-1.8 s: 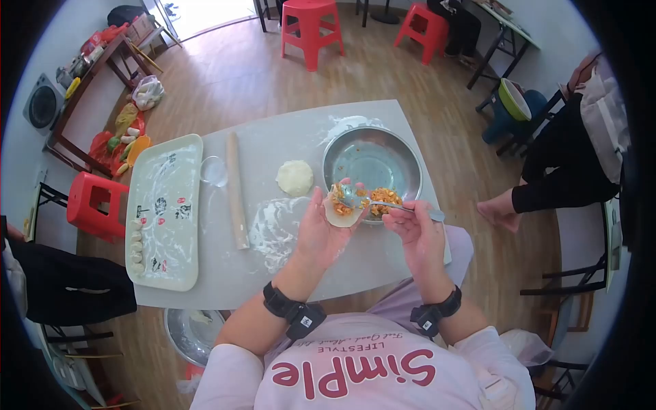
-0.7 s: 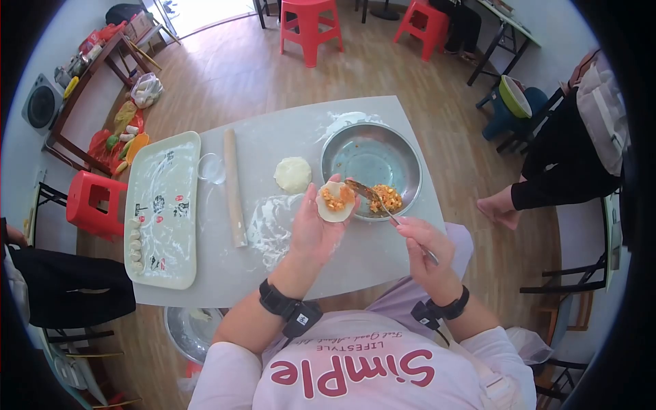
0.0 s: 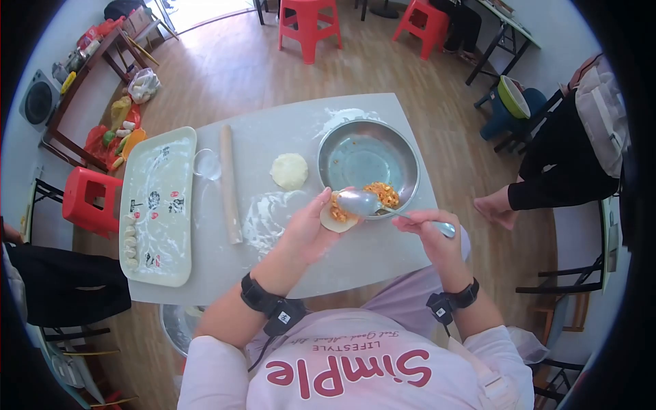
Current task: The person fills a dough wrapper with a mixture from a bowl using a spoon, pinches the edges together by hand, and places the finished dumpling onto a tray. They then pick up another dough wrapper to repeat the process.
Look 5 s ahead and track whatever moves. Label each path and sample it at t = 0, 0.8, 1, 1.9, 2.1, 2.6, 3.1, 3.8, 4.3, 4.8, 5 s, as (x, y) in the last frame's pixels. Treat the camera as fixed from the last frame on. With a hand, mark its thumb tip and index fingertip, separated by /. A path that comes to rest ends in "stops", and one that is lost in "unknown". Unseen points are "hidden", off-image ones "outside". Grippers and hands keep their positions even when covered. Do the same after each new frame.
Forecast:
metal spoon: (387, 210) (393, 215) (394, 215) (399, 222) (406, 220) (390, 189) (374, 190) stops
dough wrapper with orange filling: (337, 213) (351, 224) (354, 227) (357, 228) (352, 226) (333, 207) (320, 208) (316, 228) (313, 236) (318, 239) (322, 238)
right hand: (422, 226)/(409, 218) (428, 218)/(414, 213) (429, 217)/(416, 212) (431, 221)/(421, 218) (438, 220)/(427, 216) (407, 214)/(394, 201) (341, 220)/(342, 208) (329, 219)/(328, 217) (325, 225)/(323, 225) (327, 225)/(327, 226) (326, 226)/(330, 225)

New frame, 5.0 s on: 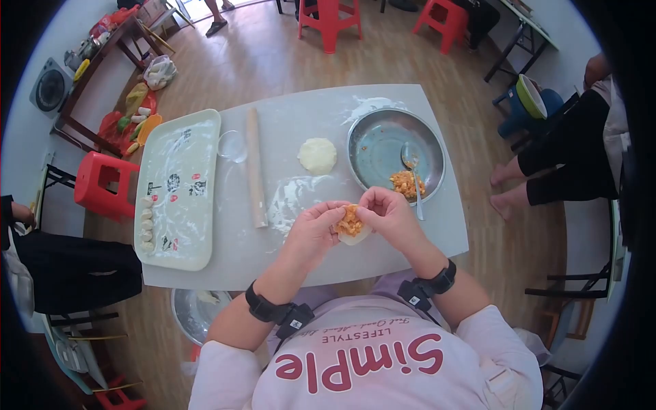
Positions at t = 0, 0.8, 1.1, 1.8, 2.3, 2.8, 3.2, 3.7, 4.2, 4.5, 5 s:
dough wrapper with orange filling: (353, 223) (357, 219) (356, 214) (358, 213) (359, 210) (356, 207) (357, 205) (356, 208) (352, 203) (352, 203) (344, 204)
left hand: (339, 208)/(350, 205) (345, 201)/(359, 198) (344, 196)/(357, 194) (343, 193)/(357, 193) (345, 191)/(358, 191) (340, 188)/(355, 186) (338, 189)/(354, 186) (339, 190)/(357, 187) (331, 187)/(350, 183) (333, 190)/(352, 183) (325, 200)/(343, 186)
right hand: (357, 211)/(360, 211) (375, 209)/(363, 201) (382, 206)/(364, 199) (382, 204)/(358, 195) (381, 204)/(358, 196) (383, 203)/(362, 192) (378, 198)/(368, 173) (379, 195)/(366, 175) (384, 213)/(376, 192) (372, 220)/(369, 215) (354, 238)/(343, 217)

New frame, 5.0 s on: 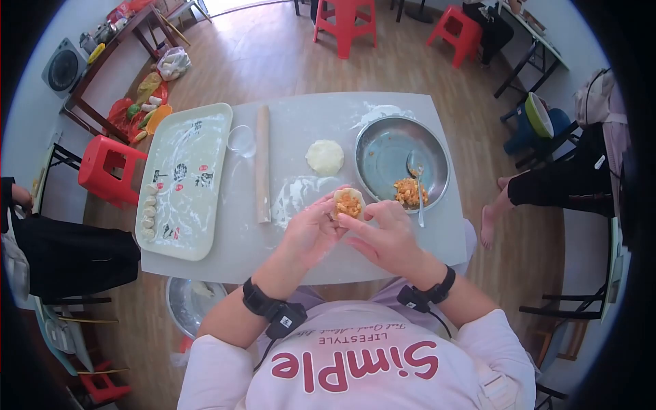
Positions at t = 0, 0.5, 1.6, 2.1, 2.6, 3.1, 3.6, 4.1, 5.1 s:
dough wrapper with orange filling: (348, 205) (346, 205) (345, 207) (348, 208) (344, 201) (349, 213) (345, 210) (344, 213) (317, 217)
left hand: (330, 200)/(349, 188) (329, 200)/(348, 189) (329, 195)/(351, 188) (332, 193)/(352, 187) (326, 188)/(347, 183) (333, 198)/(354, 193) (328, 196)/(347, 188) (333, 200)/(348, 193) (318, 228)/(323, 195)
right hand: (355, 239)/(346, 217) (354, 239)/(345, 217) (355, 212)/(348, 191) (364, 214)/(347, 194) (381, 218)/(358, 194) (379, 226)/(355, 198) (385, 225)/(367, 214) (357, 227)/(360, 219) (328, 222)/(331, 214)

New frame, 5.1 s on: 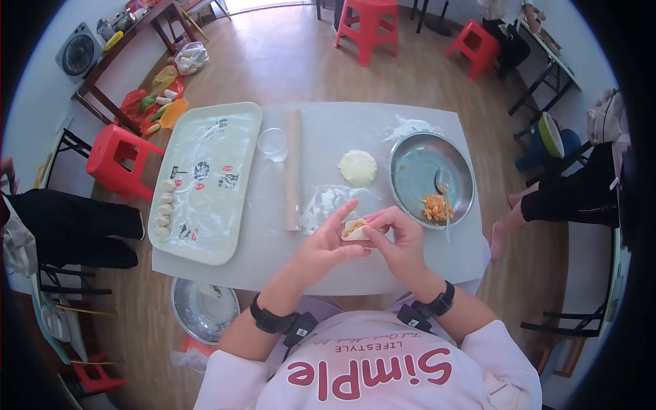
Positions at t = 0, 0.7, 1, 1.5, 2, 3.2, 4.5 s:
dough wrapper with orange filling: (356, 230) (303, 231) (297, 231) (279, 227) (280, 234) (340, 227) (284, 233)
left hand: (359, 241)/(361, 208) (318, 237)/(322, 213) (313, 237)/(316, 212) (293, 232)/(298, 209) (286, 239)/(292, 216) (337, 229)/(348, 202) (259, 216)/(288, 208)
right hand: (366, 235)/(370, 227) (327, 234)/(305, 222) (322, 234)/(298, 223) (314, 236)/(284, 222) (301, 170)/(279, 148) (376, 252)/(359, 230) (289, 159)/(276, 142)

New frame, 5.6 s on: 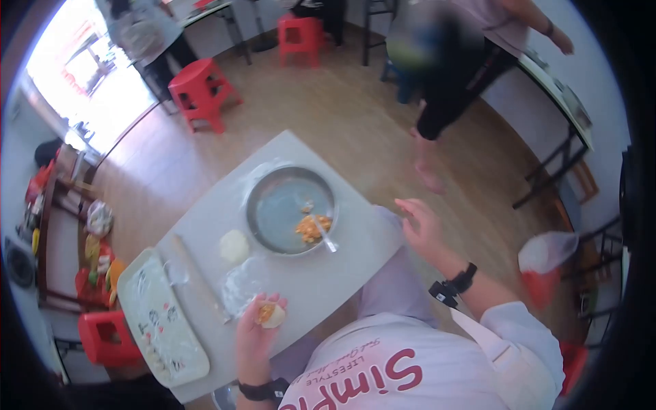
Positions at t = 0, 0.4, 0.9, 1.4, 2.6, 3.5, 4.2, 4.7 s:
dough wrapper with orange filling: (270, 314) (241, 325) (215, 338) (217, 325) (209, 331) (213, 328) (223, 323) (248, 294)
left hand: (251, 305)/(262, 295) (222, 321)/(235, 305) (192, 343)/(207, 322) (196, 329)/(215, 303) (186, 339)/(197, 317) (189, 333)/(200, 311) (199, 323)/(217, 303) (218, 291)/(241, 272)
right hand: (408, 220)/(400, 202) (240, 280)/(213, 281) (183, 282)/(169, 274) (231, 348)/(212, 326) (188, 310)/(173, 304) (195, 284)/(179, 277) (234, 310)/(213, 313) (294, 300)/(264, 300)

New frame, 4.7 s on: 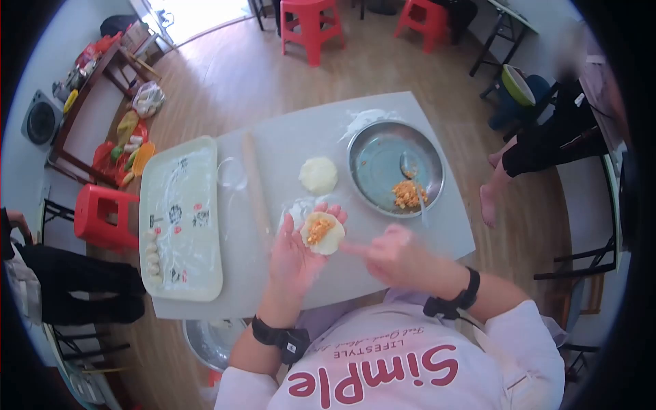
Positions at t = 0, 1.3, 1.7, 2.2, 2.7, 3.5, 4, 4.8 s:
dough wrapper with orange filling: (322, 233) (375, 238) (372, 246) (375, 235) (372, 234) (368, 234) stops
left hand: (287, 215)/(325, 204) (368, 227)/(387, 225) (365, 226)/(384, 218) (376, 241)/(376, 225) (371, 238)/(371, 224) (369, 243)/(367, 225) (369, 246)/(369, 228) (366, 242)/(364, 232)
right hand: (372, 260)/(345, 246) (383, 239)/(390, 235) (385, 242)/(384, 233) (389, 234)/(393, 225) (377, 241)/(379, 226) (383, 248)/(388, 230) (380, 251)/(380, 234) (381, 244)/(380, 234)

